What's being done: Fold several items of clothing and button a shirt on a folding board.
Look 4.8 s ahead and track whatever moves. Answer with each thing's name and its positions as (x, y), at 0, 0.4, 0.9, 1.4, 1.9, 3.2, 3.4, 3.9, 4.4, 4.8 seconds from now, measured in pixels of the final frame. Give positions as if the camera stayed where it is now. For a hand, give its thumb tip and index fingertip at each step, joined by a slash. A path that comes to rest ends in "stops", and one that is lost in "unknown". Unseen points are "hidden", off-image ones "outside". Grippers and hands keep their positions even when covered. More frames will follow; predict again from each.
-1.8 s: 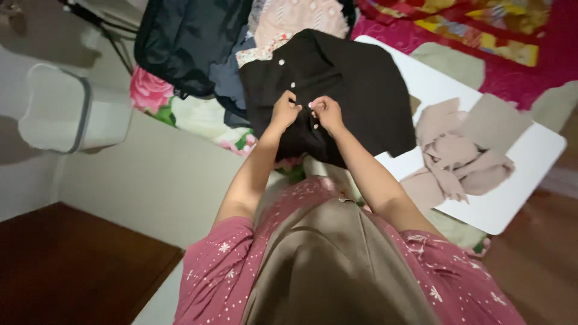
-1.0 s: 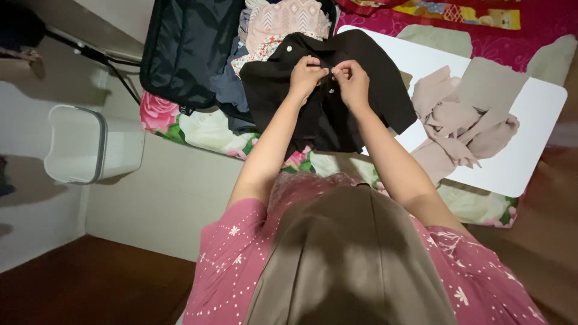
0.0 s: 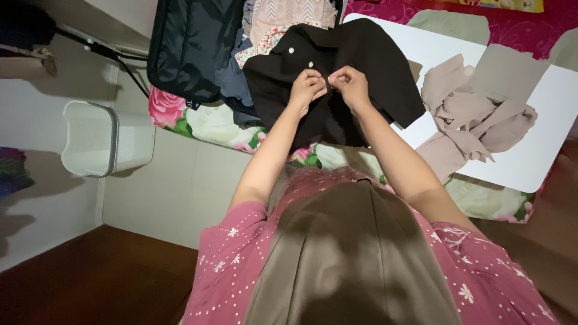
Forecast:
black button-up shirt: (332, 78) (334, 76) (335, 77) (337, 77) (336, 78) (333, 84) (333, 85) (334, 83) (340, 84) (339, 88)
left hand: (325, 82)/(321, 75) (325, 78)/(320, 75) (327, 80)/(321, 75) (325, 80)/(320, 78) (325, 81)/(316, 81) (308, 108)/(299, 102) (301, 98)/(298, 91) (302, 107)/(298, 101) (312, 121)/(310, 107) (321, 104)/(315, 101)
right hand: (331, 78)/(332, 77) (322, 85)/(329, 78) (331, 85)/(333, 79) (332, 79)/(332, 75) (330, 80)/(330, 81) (314, 116)/(311, 109) (315, 112)/(311, 115) (320, 109)/(315, 101) (323, 97)/(327, 96) (332, 103)/(332, 103)

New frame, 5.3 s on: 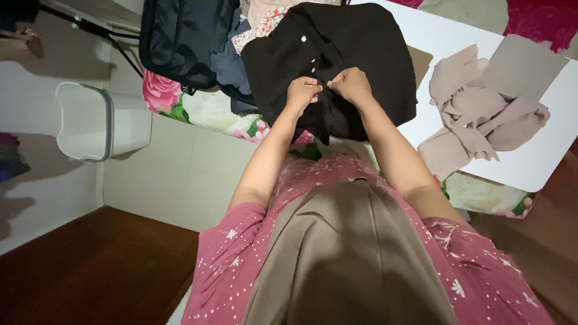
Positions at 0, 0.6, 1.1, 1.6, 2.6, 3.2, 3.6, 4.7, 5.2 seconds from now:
black button-up shirt: (331, 70) (329, 66) (329, 64) (326, 65) (326, 67) (324, 67) (324, 68) (313, 97) (304, 93)
left hand: (322, 87)/(319, 82) (321, 82)/(316, 76) (321, 82)/(320, 77) (324, 81)/(322, 81) (319, 83)/(316, 81) (320, 82)/(313, 80) (300, 75)/(299, 70) (259, 75)/(249, 68) (249, 57)/(238, 49)
right hand: (328, 86)/(333, 88) (325, 83)/(329, 85) (326, 84)/(327, 85) (322, 88)/(328, 85) (325, 81)/(323, 83) (322, 76)/(324, 76) (328, 70)/(329, 66) (348, 51)/(356, 52) (358, 75)/(361, 71)

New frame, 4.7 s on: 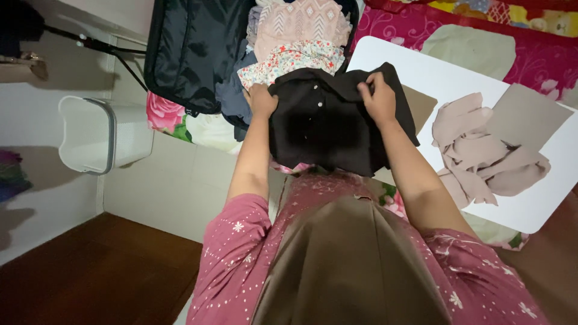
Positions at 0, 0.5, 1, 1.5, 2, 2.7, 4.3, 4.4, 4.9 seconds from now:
black button-up shirt: (327, 119) (319, 116) (325, 135) (313, 136) (337, 122) (382, 91) (336, 111) (332, 109) (323, 101)
left hand: (276, 96)/(266, 88) (268, 78)/(258, 71) (316, 106)/(315, 70) (316, 87)/(321, 82) (361, 92)/(372, 84) (285, 27)/(281, 34) (259, 85)/(269, 85) (255, 86)/(271, 86) (257, 63)/(271, 60)
right hand: (365, 79)/(372, 80) (373, 101)/(376, 98) (349, 98)/(353, 92) (341, 109)/(338, 92) (317, 130)/(323, 108) (472, 122)/(494, 115) (389, 146)/(387, 149) (385, 144)/(378, 149) (406, 108)/(398, 102)

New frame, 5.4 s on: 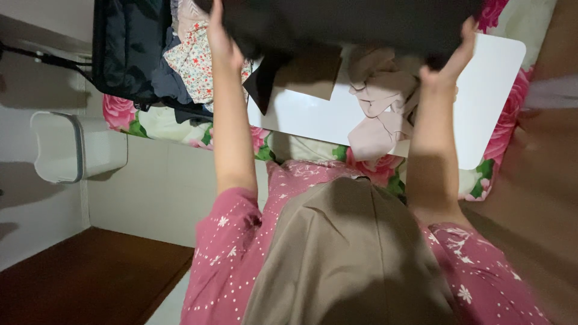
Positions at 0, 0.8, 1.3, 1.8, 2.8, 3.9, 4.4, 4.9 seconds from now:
black button-up shirt: (340, 25) (327, 75) (327, 85) (333, 67) (330, 65) (325, 77) (329, 71) (331, 68)
right hand: (467, 22)/(453, 8) (385, 99)/(388, 96) (394, 125)/(415, 105) (404, 82)/(414, 74) (398, 69)/(403, 56) (406, 112)/(405, 108) (394, 80)/(411, 64) (408, 60)/(413, 57)

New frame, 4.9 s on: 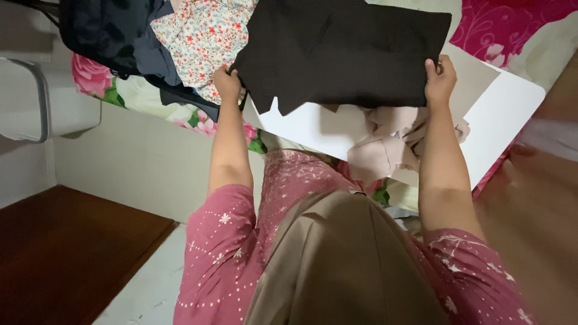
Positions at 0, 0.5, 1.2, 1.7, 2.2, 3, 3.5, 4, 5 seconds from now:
black button-up shirt: (341, 56) (344, 57) (339, 56) (338, 56) (346, 61) (343, 61) (344, 62) (347, 54) (327, 52)
left hand: (238, 68)/(232, 69) (261, 65)/(257, 57) (302, 75)/(314, 83) (325, 81)/(339, 83) (275, 60)/(274, 66) (240, 79)/(241, 79) (237, 48)/(220, 40) outside outside
right hand: (423, 60)/(428, 58) (318, 88)/(330, 68) (315, 117)/(316, 102) (368, 80)/(373, 75) (415, 85)/(421, 80) (405, 92)/(411, 89) (439, 53)/(453, 41) (426, 14)/outside (382, 11)/outside

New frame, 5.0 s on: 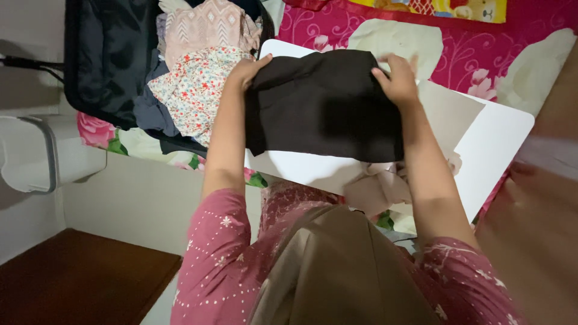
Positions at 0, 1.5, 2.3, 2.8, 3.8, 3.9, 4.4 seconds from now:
black button-up shirt: (325, 107) (319, 108) (315, 116) (320, 115) stops
left hand: (273, 58)/(261, 61) (276, 29)/(278, 24) (252, 137)/(254, 132) (262, 145)/(251, 145) (296, 125)/(289, 99) (296, 125)/(289, 99) (281, 115)/(276, 95)
right hand: (373, 71)/(380, 60) (349, 79)/(351, 53) (398, 134)/(395, 128) (414, 123)/(412, 117) (387, 91)/(395, 77) (370, 100)/(377, 83) (390, 113)/(394, 104)

